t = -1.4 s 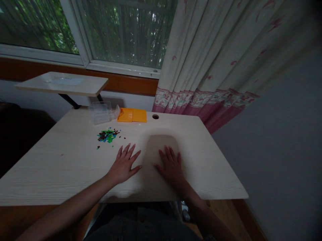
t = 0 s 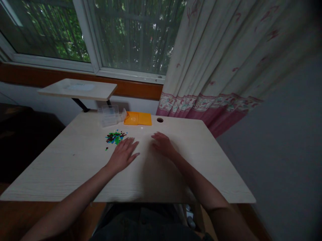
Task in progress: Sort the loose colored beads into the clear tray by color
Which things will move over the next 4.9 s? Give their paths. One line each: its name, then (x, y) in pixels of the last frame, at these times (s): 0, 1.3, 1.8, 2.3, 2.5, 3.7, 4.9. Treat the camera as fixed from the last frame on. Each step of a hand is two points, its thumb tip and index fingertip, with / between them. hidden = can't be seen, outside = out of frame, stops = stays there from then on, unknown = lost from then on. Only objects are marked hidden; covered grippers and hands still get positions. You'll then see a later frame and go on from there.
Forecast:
orange hinged plastic box: (138, 118) (157, 126) (162, 127) (169, 128) stops
pile of colored beads: (116, 137) (121, 137) (129, 142) (144, 155) (149, 158) (153, 157) (147, 154)
left hand: (137, 155)/(138, 142) (127, 142)/(126, 130) (134, 146)/(136, 136) (145, 158)/(152, 154) (151, 161)/(158, 157) (155, 160)/(161, 155) (134, 131)/(138, 127)
right hand: (153, 144)/(151, 137) (163, 131)/(162, 131) (164, 141)/(160, 136) (173, 140)/(172, 138) (172, 140)/(172, 138) (169, 139)/(169, 135) (171, 139)/(172, 137)

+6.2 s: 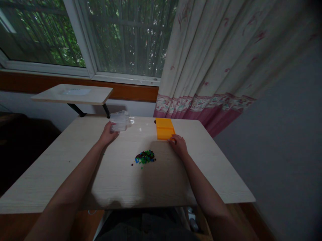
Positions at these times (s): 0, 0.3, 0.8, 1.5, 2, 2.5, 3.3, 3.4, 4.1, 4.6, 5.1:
clear hinged plastic box: (118, 123) (127, 124) (134, 126) (135, 125) (149, 131) (151, 131) (151, 131) (151, 132) (153, 131) stops
clear hinged plastic box: (118, 124) (127, 125) (134, 126) (135, 126) stops
clear hinged plastic box: (118, 125) (127, 127) (134, 128) (135, 127) stops
left hand: (117, 132)/(115, 125) (125, 133)/(123, 126) (132, 132)/(131, 127) (131, 132)/(131, 129) (140, 138)/(143, 136) (141, 140)/(148, 135) (133, 136)/(135, 129) (131, 135)/(133, 130) (130, 133)/(132, 130) (131, 132)/(133, 130) (133, 127)/(135, 126)
right hand: (170, 140)/(170, 139) (170, 140)/(170, 139) (169, 140)/(170, 138) (170, 140)/(170, 139) (171, 143)/(173, 142) (172, 143)/(173, 142) (162, 143)/(160, 137) stops

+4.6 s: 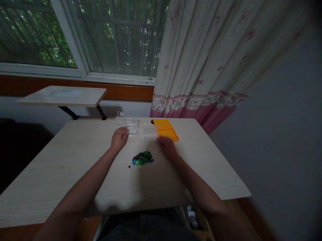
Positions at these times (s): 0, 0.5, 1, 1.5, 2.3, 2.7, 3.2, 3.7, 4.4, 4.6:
clear hinged plastic box: (132, 127) (133, 125) (138, 133) (137, 133) (138, 133) (136, 135) (136, 135) (136, 135) (136, 138) (137, 134)
clear hinged plastic box: (132, 127) (132, 127) (132, 127) (132, 127) (132, 127) (132, 126) (125, 127) (119, 132) (121, 141) (122, 136)
left hand: (127, 133)/(129, 131) (130, 128)/(131, 127) (132, 142)/(134, 141) (132, 143)/(135, 141) (131, 143)/(136, 138) (124, 137)/(125, 126) (122, 135)/(124, 133) (111, 140)/(112, 138) (118, 152)/(121, 149) (118, 146)/(120, 144)

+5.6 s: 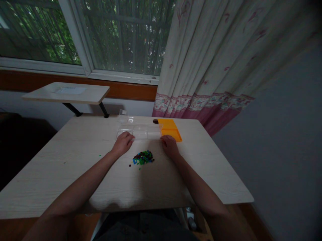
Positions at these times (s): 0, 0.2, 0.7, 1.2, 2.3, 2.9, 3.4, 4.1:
small clear plastic container: (123, 116) (123, 116) (123, 116) (122, 116) (130, 120) stops
left hand: (132, 140)/(135, 138) (132, 141)/(136, 139) (131, 141)/(133, 134) (114, 124)/(117, 119) (118, 130)/(116, 126) (121, 129)/(119, 125) unknown
right hand: (163, 141)/(160, 139) (164, 141)/(161, 138) (165, 141)/(161, 138) (164, 141)/(161, 138) (164, 141)/(161, 136) (164, 141)/(164, 132) stops

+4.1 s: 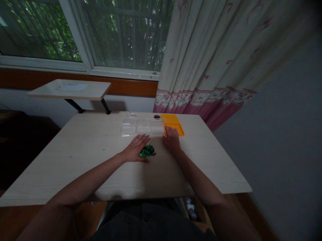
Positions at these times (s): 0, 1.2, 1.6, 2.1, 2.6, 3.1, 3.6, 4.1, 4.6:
left hand: (147, 163)/(151, 139) (141, 145)/(143, 138) (133, 131)/(143, 131) (131, 134)/(140, 136) (141, 146)/(143, 139) (141, 150)/(146, 144) (142, 151)/(145, 144) (142, 151)/(144, 148) (142, 151)/(144, 148)
right hand: (164, 136)/(165, 127) (164, 136)/(164, 127) (164, 137)/(158, 133) (154, 138)/(149, 136) (156, 135)/(152, 136) (151, 149)/(148, 145) (150, 149)/(149, 147) stops

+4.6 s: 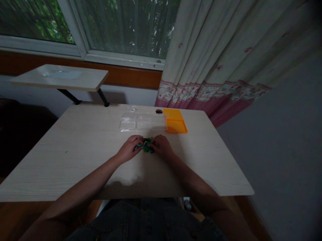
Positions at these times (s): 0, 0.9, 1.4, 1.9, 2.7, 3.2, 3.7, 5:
green bead: (149, 145) (155, 132) (152, 123) (151, 125) stops
green bead: (142, 143) (143, 136) (137, 125) (141, 127) stops
left hand: (142, 147)/(144, 145) (142, 137)/(142, 138) (137, 126)/(136, 127) (140, 128)/(140, 127) (140, 129)/(140, 131) (138, 128)/(139, 135) stops
right hand: (149, 145)/(151, 144) (156, 132)/(156, 132) (154, 124)/(152, 123) (153, 125)/(153, 125) (155, 125)/(153, 124) (151, 127)/(149, 127) (144, 132)/(142, 130) (152, 125)/(151, 126)

